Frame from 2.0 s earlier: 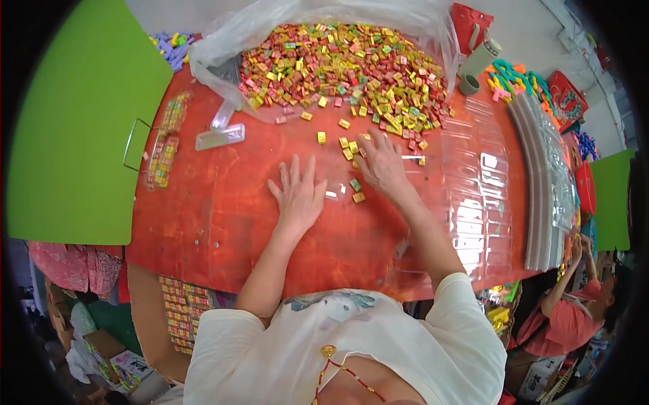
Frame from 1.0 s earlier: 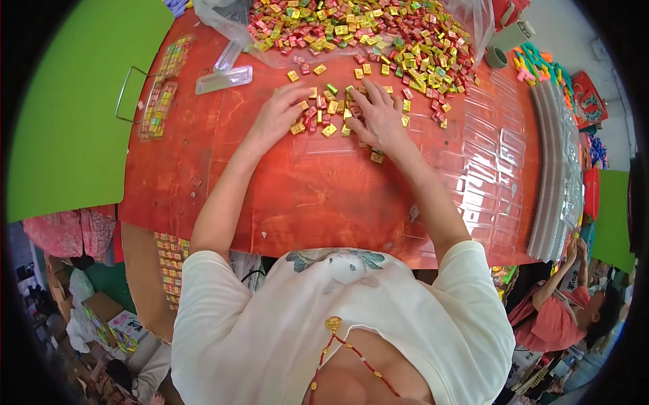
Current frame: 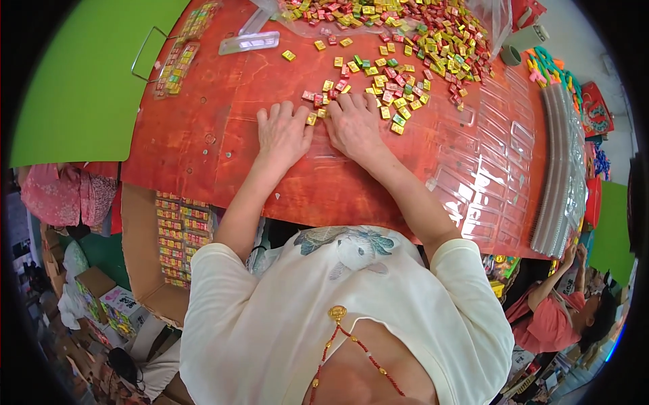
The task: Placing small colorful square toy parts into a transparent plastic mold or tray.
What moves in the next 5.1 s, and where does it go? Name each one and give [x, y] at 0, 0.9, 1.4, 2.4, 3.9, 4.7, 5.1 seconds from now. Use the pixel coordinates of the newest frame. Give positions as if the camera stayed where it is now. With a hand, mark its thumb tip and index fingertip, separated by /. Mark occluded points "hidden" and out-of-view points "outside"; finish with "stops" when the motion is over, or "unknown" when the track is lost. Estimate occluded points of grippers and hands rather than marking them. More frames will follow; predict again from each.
left hand: [310, 127]/[303, 118] [311, 130]/[301, 116] [308, 126]/[299, 114] [319, 98]/[323, 81] [291, 137]/[282, 115] [316, 143]/[306, 106] [295, 139]/[290, 107]
right hand: [328, 120]/[332, 110] [334, 118]/[332, 105] [324, 116]/[330, 109] [336, 111]/[334, 103] [357, 107]/[353, 96] [346, 133]/[343, 105] [335, 126]/[328, 102]

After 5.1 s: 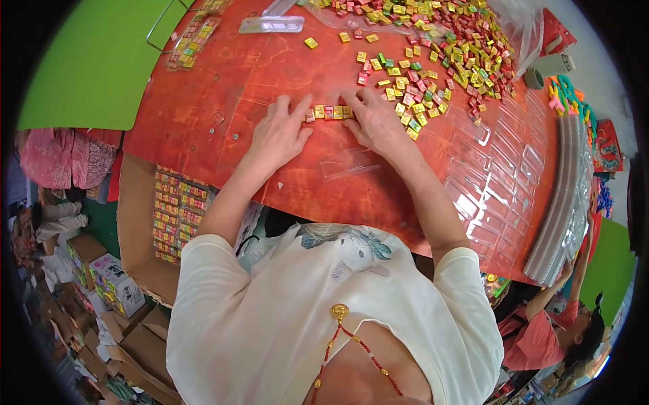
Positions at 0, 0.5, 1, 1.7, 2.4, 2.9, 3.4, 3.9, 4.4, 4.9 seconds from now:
clear plastic tray: [350, 164] [350, 164] [350, 164] [357, 163] [354, 163] [360, 155] [238, 70] [232, 56] [226, 65] [226, 65]
row of yellow and red toy blocks: [329, 112] [331, 120] [361, 160] [357, 161] [354, 161] [363, 153] [240, 69] [233, 54] [226, 65] [226, 65]
left hand: [306, 129]/[306, 95] [317, 125]/[318, 110] [342, 170]/[341, 141] [346, 183]/[341, 143] [335, 184]/[329, 145] [349, 169]/[352, 144] [241, 87]/[236, 70] [251, 78]/[242, 55] [333, 100]/[349, 87] [317, 116]/[320, 101]
right hand: [349, 122]/[346, 96] [340, 124]/[336, 111] [379, 161]/[374, 139] [375, 163]/[371, 149] [352, 180]/[345, 160] [381, 162]/[378, 146] [383, 166]/[381, 151] [393, 125]/[411, 100] [376, 133]/[375, 112] [356, 129]/[358, 114]

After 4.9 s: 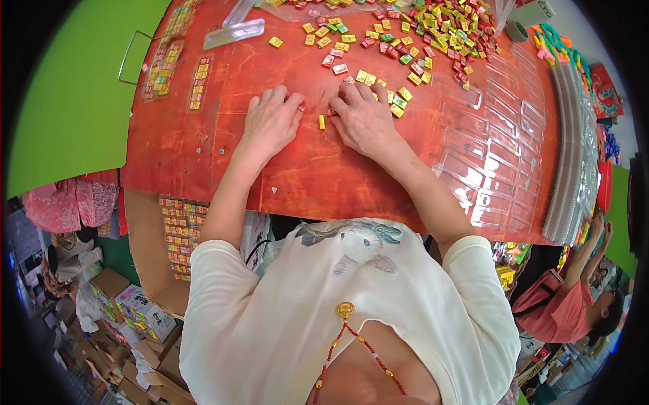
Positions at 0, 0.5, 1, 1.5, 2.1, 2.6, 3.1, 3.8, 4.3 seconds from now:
row of red and yellow toy blocks: hidden hidden [322, 131] [332, 127] [332, 122] [335, 119] [334, 120] [340, 117] [340, 118]
left hand: [298, 113]/[298, 97] [309, 138]/[303, 125] [322, 140]/[316, 123] [335, 136]/[329, 119] [336, 131]/[329, 110] [341, 128]/[340, 110] [341, 129]/[338, 112] [351, 126]/[346, 105] [342, 122]/[338, 104]
right hand: [340, 117]/[338, 102] [328, 128]/[322, 108] [346, 135]/[341, 115] [356, 123]/[355, 111] [354, 118]/[347, 104] [371, 125]/[371, 107] [375, 125]/[381, 112] [373, 116]/[380, 109] [395, 135]/[405, 126]

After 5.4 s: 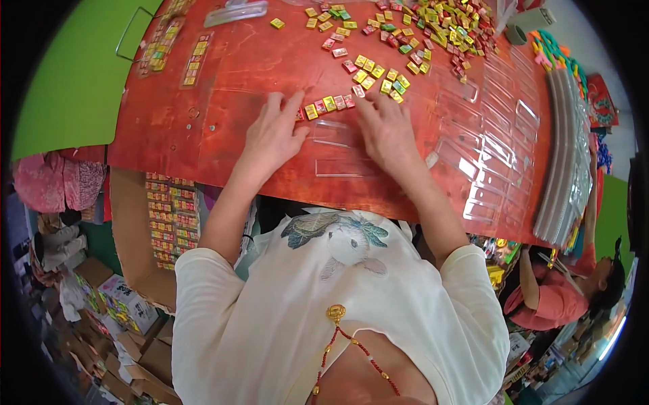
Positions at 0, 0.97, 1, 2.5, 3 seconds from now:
row of red and yellow toy blocks: [326, 105] [345, 114] [349, 120] [330, 107] [201, 45]
clear plastic tray: [348, 167] [348, 167] [348, 167] [334, 109] [205, 46]
left hand: [303, 127]/[298, 91] [327, 122]/[335, 102] [330, 126]/[339, 108] [320, 120]/[323, 92] [213, 63]/[198, 47]
right hand: [360, 123]/[354, 99] [364, 121]/[368, 109] [367, 129]/[371, 116] [365, 112]/[361, 98] [369, 117]/[367, 104]

